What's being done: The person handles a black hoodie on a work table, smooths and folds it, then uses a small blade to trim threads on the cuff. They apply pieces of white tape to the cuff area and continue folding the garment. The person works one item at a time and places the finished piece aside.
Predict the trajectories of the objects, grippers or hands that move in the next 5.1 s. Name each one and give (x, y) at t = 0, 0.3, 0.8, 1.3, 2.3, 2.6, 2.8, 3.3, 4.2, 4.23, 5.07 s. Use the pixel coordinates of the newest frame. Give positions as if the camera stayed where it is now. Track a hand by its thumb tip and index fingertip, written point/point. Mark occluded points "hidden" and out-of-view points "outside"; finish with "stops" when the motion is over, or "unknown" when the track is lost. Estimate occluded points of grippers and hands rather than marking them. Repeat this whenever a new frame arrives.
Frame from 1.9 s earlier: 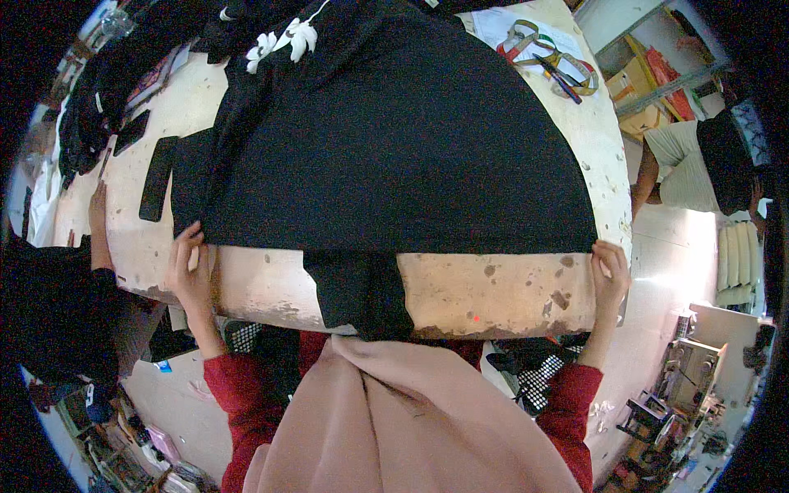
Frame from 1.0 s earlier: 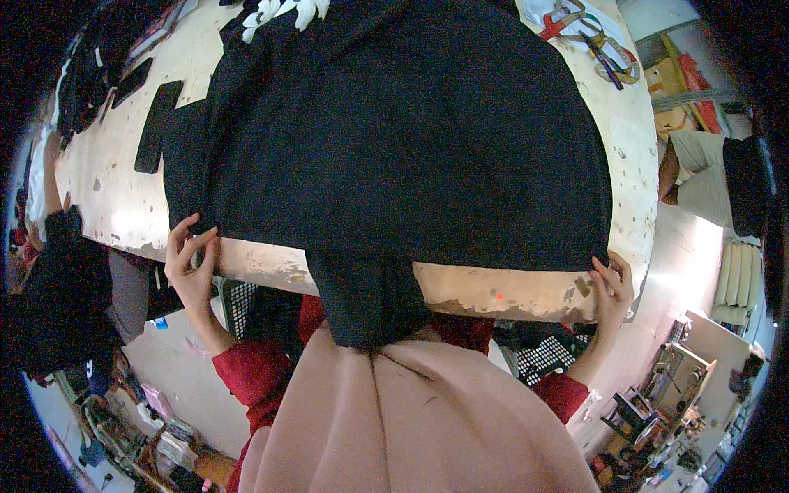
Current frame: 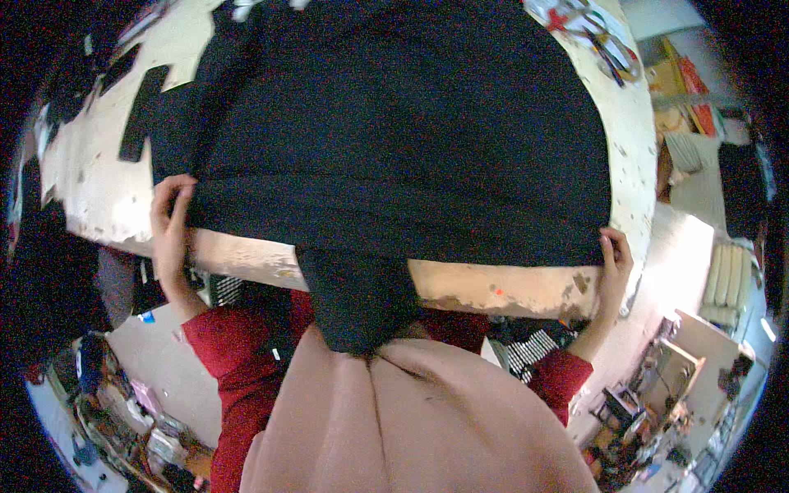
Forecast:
black hoodie with white print: (382, 136) (414, 132) (446, 143) (447, 127) (358, 127) (363, 96) (392, 70) (378, 93) (353, 118) (355, 119) (352, 126)
left hand: (189, 188)/(191, 184) (177, 193)/(182, 192) (174, 237)/(180, 232) (473, 133)/(549, 96) (175, 123)/(174, 98) (551, 224)/(578, 172) (499, 212)/(506, 180) (363, 188)/(358, 150) (500, 264)/(504, 234) (493, 260)/(492, 236) (445, 246)/(457, 242)
right hand: (604, 238)/(601, 233) (599, 233)/(595, 226) (598, 271)/(593, 260) (588, 230)/(599, 218) (587, 207)/(591, 195) (595, 238)/(599, 218) (618, 251)/(624, 233) (612, 244)/(614, 231) (599, 271)/(608, 258) (603, 271)/(611, 258) (528, 262)/(547, 242)

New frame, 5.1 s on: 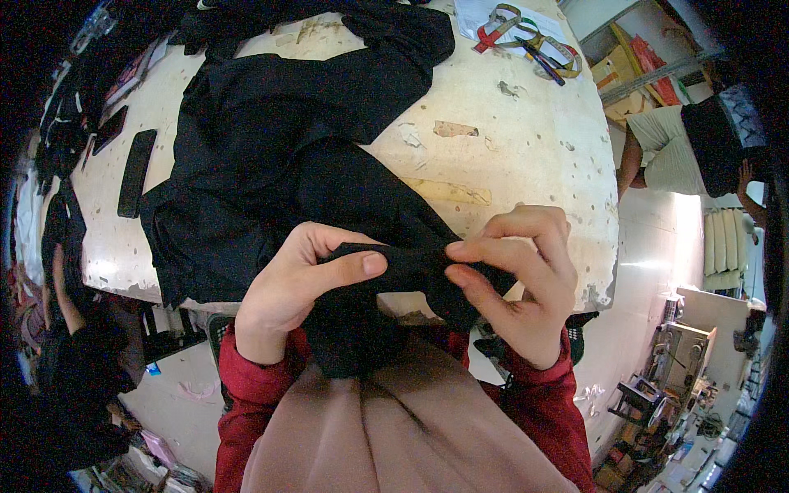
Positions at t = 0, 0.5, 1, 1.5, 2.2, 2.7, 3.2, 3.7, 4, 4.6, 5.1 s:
black hoodie with white print: (296, 179) (295, 181) (288, 182) (290, 138) (282, 136) (291, 80) (307, 82) (299, 91) (298, 81) (304, 74) (300, 75)
thread snips with red and blue handles: (544, 64) (544, 64) (544, 64) (544, 64) (544, 56) (547, 119) (496, 190) (490, 120) (516, 92) (548, 133) (551, 156)
left hand: (381, 262)/(395, 258) (394, 277)/(395, 264) (389, 266)/(397, 257) (379, 166)/(381, 165) (383, 167)/(389, 167) (438, 133)/(445, 125) (438, 147)/(443, 139) (426, 163)/(426, 145) (439, 162)/(423, 129) (440, 146)/(439, 129) (435, 158)/(436, 138)
right hand: (458, 266)/(462, 244) (405, 266)/(403, 248) (440, 231)/(446, 220) (560, 114)/(552, 113) (548, 69)/(551, 71) (484, 121)/(470, 89) (471, 158)/(476, 127) (452, 131)/(427, 142) (483, 87)/(448, 90) (480, 138)/(472, 132) (477, 150)/(477, 133)

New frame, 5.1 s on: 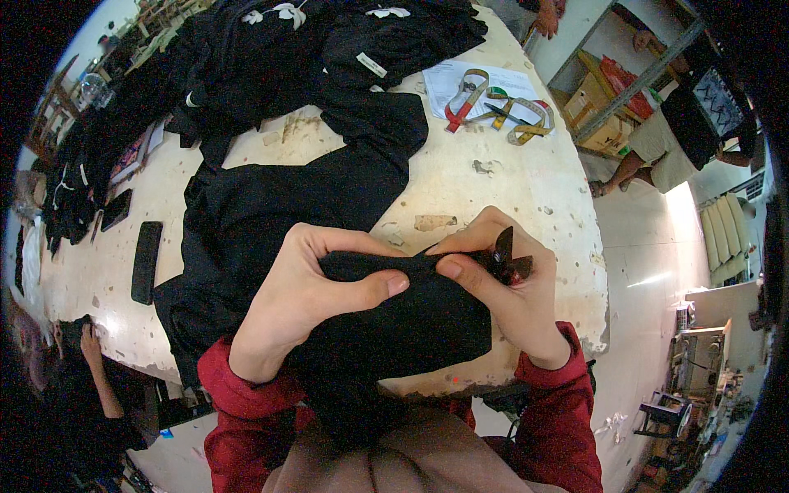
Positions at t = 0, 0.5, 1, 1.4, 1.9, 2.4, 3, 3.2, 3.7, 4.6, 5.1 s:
thread snips with red and blue handles: (508, 263) (517, 279) (468, 272) (519, 280) (529, 185) (457, 284) (498, 219) (499, 238) (479, 230) (483, 233) (429, 280)
left hand: (402, 288)/(403, 264) (392, 278)/(405, 266) (403, 274)/(404, 259) (417, 288)/(426, 274) (423, 285)/(431, 273) (419, 278)/(422, 268) (425, 293)/(425, 277) (428, 289)/(428, 269) (424, 284)/(425, 263) (409, 264)/(414, 251) (406, 269)/(407, 258)
right hand: (439, 271)/(438, 254) (443, 262)/(448, 235) (423, 260)/(423, 234) (448, 279)/(455, 256) (479, 193)/(462, 199) (462, 274)/(444, 251) (469, 225)/(448, 229) (452, 250)/(442, 242) (446, 247)/(442, 265) (439, 248)/(440, 239) (426, 259)/(422, 246)

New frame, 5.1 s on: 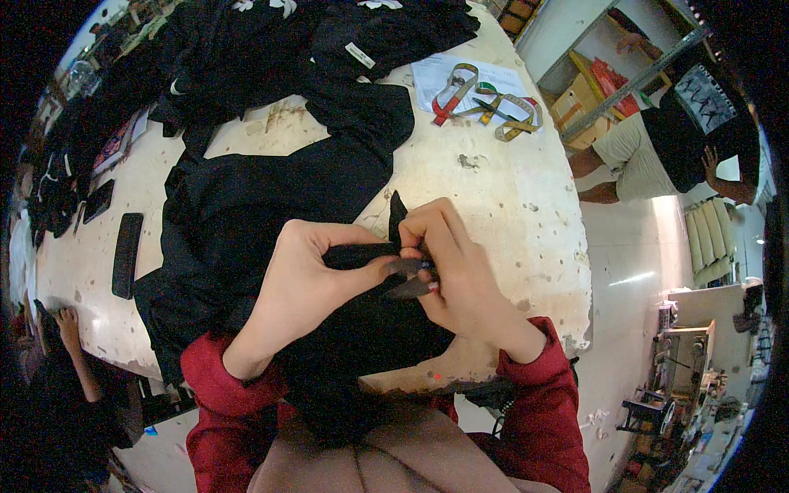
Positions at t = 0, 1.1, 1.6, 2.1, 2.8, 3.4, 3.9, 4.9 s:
black hoodie with white print: (265, 216) (264, 218) (267, 215) (276, 213) (277, 215) (270, 277) (254, 291) (254, 281)
thread snips with red and blue handles: (411, 276) (424, 273) (473, 224) (481, 231) (453, 287) (421, 293) (434, 304) (433, 306)
left hand: (386, 264)/(387, 252) (391, 271)/(391, 261) (407, 267)/(405, 250) (391, 250)/(391, 247) (393, 260)/(399, 254) (336, 338)/(348, 334) (310, 358)/(331, 376) (347, 353)/(340, 337)
right hand: (408, 253)/(403, 240) (410, 270)/(412, 243) (423, 221)/(415, 204) (424, 247)/(426, 234) (438, 259)/(426, 237) (381, 292)/(367, 281) (381, 329)/(387, 326) (380, 323)/(375, 312)

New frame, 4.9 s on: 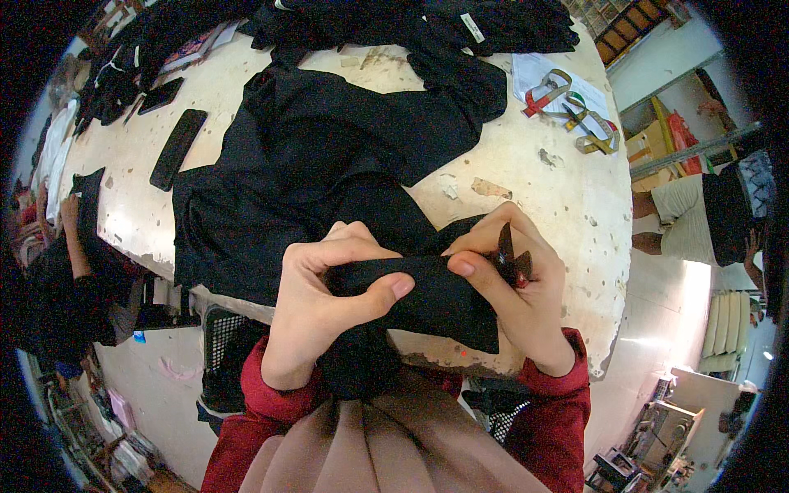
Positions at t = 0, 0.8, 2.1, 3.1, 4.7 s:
thread snips with red and blue handles: (512, 263) (450, 300) (475, 252) (462, 360) (461, 229)
left hand: (405, 289)/(403, 270) (403, 268)/(405, 256) (393, 275)/(390, 261) (339, 294)/(368, 278) (376, 261)/(376, 251)
right hand: (452, 265)/(452, 251) (438, 273)/(429, 248) (423, 267)/(428, 260) (459, 303)/(437, 281) (422, 254)/(433, 216)

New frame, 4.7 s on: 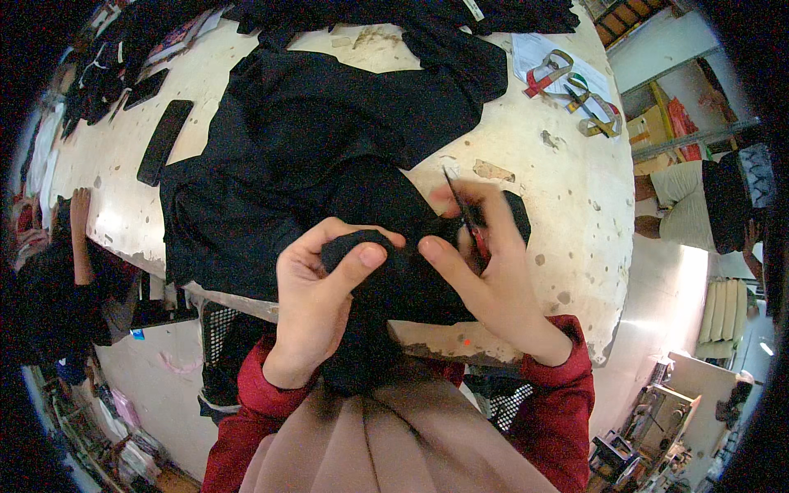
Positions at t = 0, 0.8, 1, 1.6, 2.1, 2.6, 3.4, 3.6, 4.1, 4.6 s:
black hoodie with white print: (327, 170) (323, 175) (324, 168) (321, 170) (325, 172) (335, 158) (322, 159) (326, 161) (316, 166) (319, 149)
thread snips with red and blue handles: (467, 217) (431, 269) (427, 251) (454, 276) (476, 296) (455, 237) (512, 249) (521, 259) (492, 239) (499, 192)
left hand: (377, 254)/(376, 243) (389, 274)/(389, 245) (387, 268)/(390, 241) (387, 271)/(386, 240) (400, 279)/(401, 253) (400, 237)/(399, 219) (394, 256)/(425, 255) (385, 262)/(422, 261) (428, 244)/(429, 227) (442, 189)/(439, 191)
right hand: (425, 244)/(437, 202) (435, 278)/(422, 226) (422, 277)/(413, 213) (441, 272)/(424, 247) (433, 271)/(429, 252) (415, 236)/(409, 225) (455, 253)/(438, 244) (463, 262)/(447, 247) (445, 233)/(437, 222) (459, 193)/(468, 189)

